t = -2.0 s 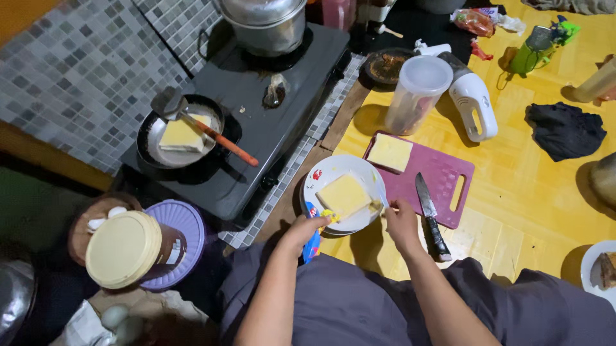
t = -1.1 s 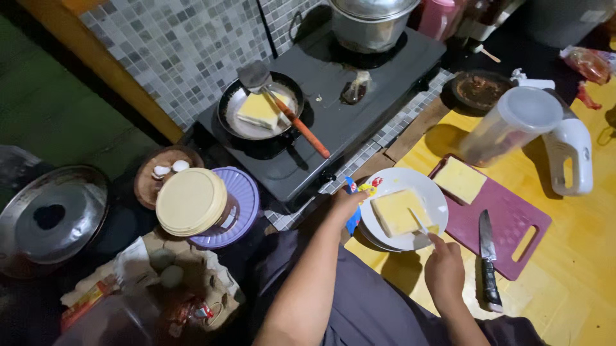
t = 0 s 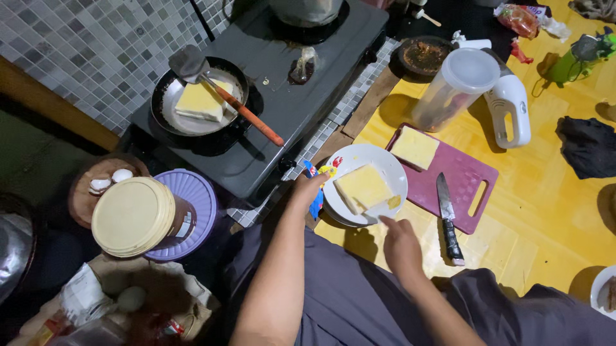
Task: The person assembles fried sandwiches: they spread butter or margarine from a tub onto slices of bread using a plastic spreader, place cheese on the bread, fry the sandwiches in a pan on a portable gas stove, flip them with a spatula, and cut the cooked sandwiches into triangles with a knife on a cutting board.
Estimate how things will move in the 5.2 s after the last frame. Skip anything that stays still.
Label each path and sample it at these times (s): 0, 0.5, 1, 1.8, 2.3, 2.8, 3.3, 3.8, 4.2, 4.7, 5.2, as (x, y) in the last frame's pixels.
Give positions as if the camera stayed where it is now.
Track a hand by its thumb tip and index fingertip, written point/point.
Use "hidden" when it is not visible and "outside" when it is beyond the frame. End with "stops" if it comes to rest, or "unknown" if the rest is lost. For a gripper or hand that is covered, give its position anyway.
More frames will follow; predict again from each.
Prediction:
white plastic spreader: (369, 211) (383, 190) (368, 191) (384, 204) (371, 214) (370, 208) (365, 220) (364, 220) (368, 214) (372, 196) (374, 185)
right hand: (393, 231)/(385, 216) (398, 214)/(391, 198) (381, 208)/(374, 198) (404, 229)/(395, 214) (394, 235)/(387, 218) (389, 234)/(380, 219) (388, 244)/(378, 227) (394, 240)/(384, 225) (393, 233)/(385, 219) (389, 214)/(382, 199) (384, 207)/(378, 193)

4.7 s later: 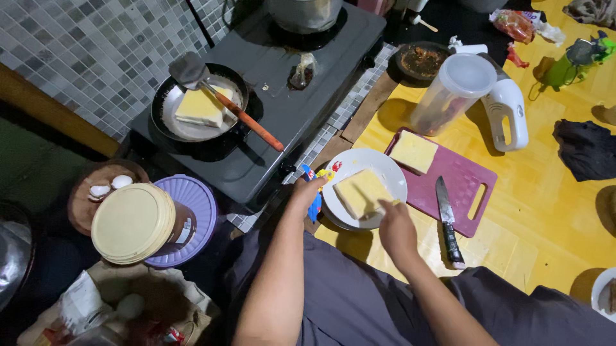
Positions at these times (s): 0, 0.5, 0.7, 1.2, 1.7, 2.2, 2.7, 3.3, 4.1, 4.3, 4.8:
white plastic spreader: (370, 198) (372, 187) (359, 201) (383, 210) (379, 214) (395, 190) (403, 204) stops
blue and yellow margarine sachet: (316, 189) (316, 188) (315, 190) (316, 189) (315, 188) (315, 189) (321, 206) (325, 188) (326, 183) stops
metal spatula with orange handle: (227, 102) (227, 102) (227, 102) (227, 102) (227, 102) (227, 102) (227, 102) (211, 91) (236, 123) (234, 111) (243, 72)
left hand: (326, 179)/(322, 180) (327, 178)/(323, 181) (326, 178)/(322, 180) (325, 177)/(321, 175) (325, 178)/(322, 178) (325, 178)/(320, 178) (326, 173)/(326, 164) (333, 177)/(325, 171) (334, 174)/(325, 173) (335, 174)/(324, 175) (335, 170)/(320, 170)
right hand: (388, 216)/(380, 201) (382, 209)/(376, 195) (377, 215)/(368, 201) (398, 230)/(391, 216) (397, 241)/(388, 224) (412, 202)/(408, 189) (286, 148)/(282, 125) (242, 128)/(226, 105) (264, 141)/(253, 128) (265, 122)/(247, 108) (273, 76)/(250, 75)

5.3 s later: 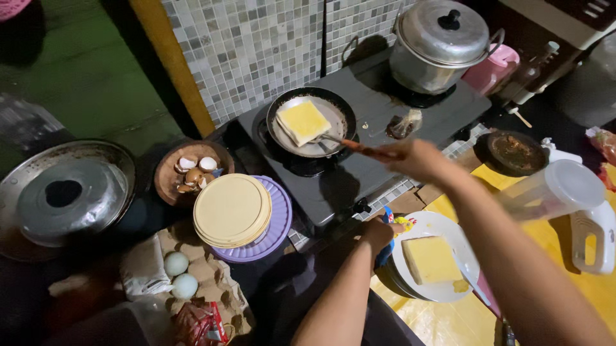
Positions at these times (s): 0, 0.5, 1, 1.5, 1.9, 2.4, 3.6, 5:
blue and yellow margarine sachet: (390, 235) (389, 231) (390, 235) (386, 249) (389, 235) (390, 233) (386, 233) (383, 233)
metal spatula with orange handle: (346, 144) (372, 118) (370, 134) (338, 155) (339, 140) (336, 145) (357, 144) (342, 145)
sandwich with one golden toasted side: (303, 123) (337, 81) (315, 126) stops
left hand: (405, 227)/(396, 223) (404, 226)/(394, 222) (406, 228)/(392, 223) (406, 213)/(396, 203) (403, 228)/(394, 222) (402, 228)/(390, 224) (400, 226)/(379, 218) (400, 227)/(398, 216)
right hand: (390, 171)/(377, 148) (409, 167)/(395, 143) (405, 180)/(396, 150) (390, 196)/(363, 165) (374, 163)/(361, 146) (371, 172)/(357, 155) (393, 171)/(382, 156) (377, 170)/(365, 157)

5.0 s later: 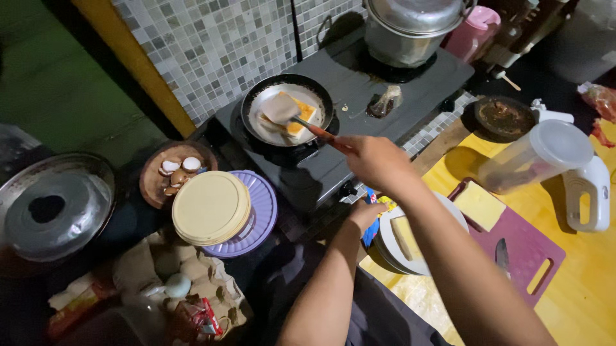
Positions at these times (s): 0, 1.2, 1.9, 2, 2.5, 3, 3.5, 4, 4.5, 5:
blue and yellow margarine sachet: (373, 213) (375, 217) (377, 213) (378, 211) (307, 182) (299, 182) (296, 182) (299, 182) (432, 272) (469, 298)
metal spatula with orange handle: (317, 131) (338, 161) (342, 155) (343, 153) (342, 147) (344, 139) (321, 141) (300, 131) (310, 143) (310, 143)
left hand: (389, 205)/(387, 195) (388, 205)/(385, 200) (390, 204)/(382, 200) (390, 203)/(381, 199) (314, 177)/(303, 173) (306, 180)/(293, 177) (304, 180)/(290, 175) (312, 178)/(298, 176) (442, 277)/(433, 264) (393, 221)/(390, 212)
right hand: (350, 152)/(338, 140) (397, 197)/(387, 182) (398, 190)/(388, 178) (398, 189)/(389, 177) (396, 186)/(390, 172) (396, 178)/(392, 166) (368, 161)/(354, 151) (340, 168)/(342, 143) (426, 298)/(427, 270) (469, 319)/(483, 311)

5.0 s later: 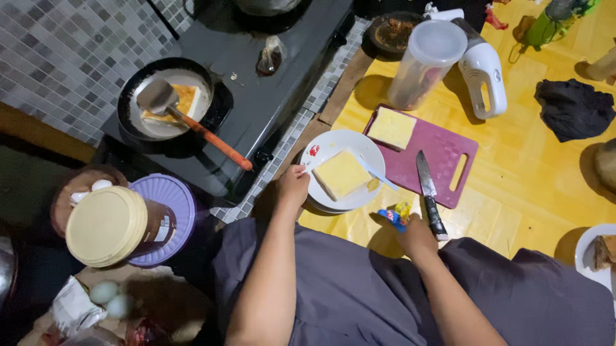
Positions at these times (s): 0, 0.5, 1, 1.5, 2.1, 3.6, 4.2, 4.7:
left hand: (306, 173)/(302, 165) (312, 180)/(308, 176) (309, 177)/(307, 173) (306, 175)/(304, 172) (297, 174)/(293, 170) (317, 175)/(323, 178) (313, 179)/(313, 174) (313, 175)/(307, 168)
right hand: (399, 234)/(410, 223) (338, 205)/(341, 200) (335, 202)/(332, 192) (342, 191)/(339, 182) (336, 199)/(336, 190) (364, 170)/(363, 179) (359, 170)/(360, 174) (378, 182)/(390, 187)

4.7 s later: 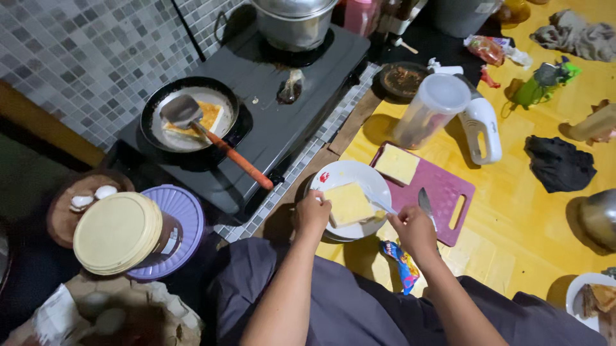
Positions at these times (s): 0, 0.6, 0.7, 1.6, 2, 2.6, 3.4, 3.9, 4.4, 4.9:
untoasted buttered sandwich: (348, 205) (349, 192) (349, 194) (347, 203) (348, 204) (358, 196) (359, 197) (358, 180) (351, 187) (347, 193)
left hand: (327, 204)/(322, 197) (340, 184)/(368, 187) (322, 182)/(350, 180) (327, 202)/(332, 206) (327, 203)/(329, 201) (335, 195)/(336, 185) (337, 199)/(341, 192) (336, 191)/(341, 175) (333, 185)/(341, 184) (332, 195)/(338, 195)
right hand: (389, 216)/(401, 222) (352, 234)/(350, 201) (354, 219)/(355, 193) (376, 204)/(374, 202) (370, 202)/(370, 199) (381, 195)/(380, 196) (380, 196)/(378, 195) (376, 186)/(372, 175) (371, 193)/(365, 188) (371, 200)/(362, 195)

